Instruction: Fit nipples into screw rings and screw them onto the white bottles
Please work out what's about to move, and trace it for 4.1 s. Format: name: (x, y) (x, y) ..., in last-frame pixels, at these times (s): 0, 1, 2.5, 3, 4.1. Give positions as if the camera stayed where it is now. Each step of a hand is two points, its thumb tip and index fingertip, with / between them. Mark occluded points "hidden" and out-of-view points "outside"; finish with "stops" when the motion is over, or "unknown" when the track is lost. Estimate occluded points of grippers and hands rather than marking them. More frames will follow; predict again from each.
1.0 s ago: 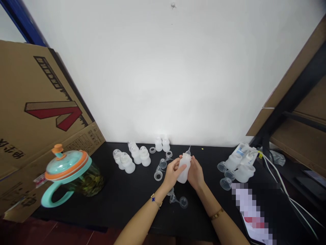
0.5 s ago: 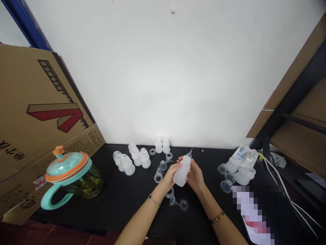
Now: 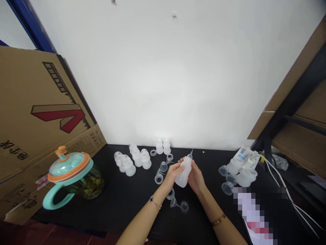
left hand: (185, 166)/(188, 167) (188, 168)/(187, 163) (189, 170)/(187, 163) (189, 170)/(187, 161) (189, 171)/(186, 160)

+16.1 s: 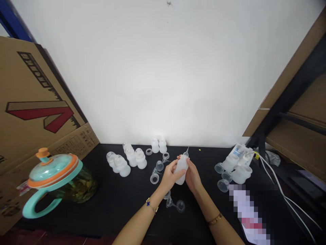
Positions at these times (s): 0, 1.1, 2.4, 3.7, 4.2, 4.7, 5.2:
white baby bottle with nipple: (181, 169) (182, 170) (164, 153) (174, 162) (173, 162) (174, 163) (176, 163)
clear dome bottle cap: hidden hidden (181, 164) (188, 157) (187, 159) stops
left hand: (186, 170)/(185, 162) (188, 171)/(186, 162) (167, 156)/(163, 150) (172, 156)/(175, 156) (172, 157)/(175, 156) (172, 158)/(175, 155) (176, 160)/(175, 155)
right hand: (187, 158)/(180, 156) (188, 157)/(181, 157) (184, 161)/(186, 155) (190, 157)/(186, 153) (189, 156)/(187, 155) (189, 156)/(186, 154) (188, 157)/(184, 154)

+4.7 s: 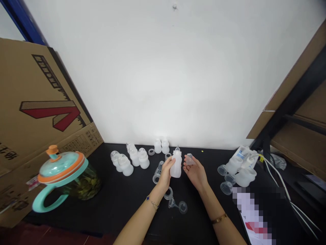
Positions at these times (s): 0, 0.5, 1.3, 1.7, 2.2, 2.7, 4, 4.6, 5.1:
white baby bottle with nipple: (176, 163) (178, 164) (178, 163) (177, 163) (177, 163) (177, 163) (176, 163) (184, 173) (185, 174)
clear dome bottle cap: (190, 159) (188, 160) (187, 160) (187, 160) (188, 159) (186, 160) (190, 158) (199, 155) (196, 154)
left hand: (175, 159)/(177, 156) (178, 160)/(178, 156) (176, 159)/(178, 155) (176, 158)/(178, 155) (175, 158)/(177, 156) (176, 158)/(178, 156) (175, 158)/(176, 154) (186, 168)/(186, 165) (187, 169)/(187, 167)
right hand: (192, 157)/(188, 155) (191, 158)/(187, 155) (189, 158)/(186, 153) (190, 158)/(187, 153) (189, 158)/(188, 156) (190, 159)/(186, 156) (193, 157)/(189, 154) (204, 155)/(204, 151) (200, 155)/(200, 149)

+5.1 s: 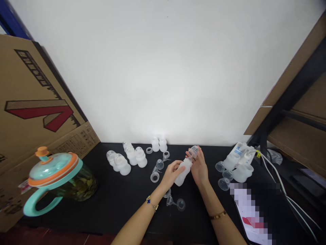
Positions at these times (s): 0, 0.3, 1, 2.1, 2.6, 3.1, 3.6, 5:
clear dome bottle cap: (194, 152) (190, 153) (188, 153) (186, 153) stops
left hand: (185, 167)/(185, 165) (184, 165)/(184, 163) (183, 163)/(183, 162) stops
right hand: (198, 152)/(198, 147) (195, 153)/(194, 147) (192, 154)/(192, 147) (190, 154)/(189, 148) stops

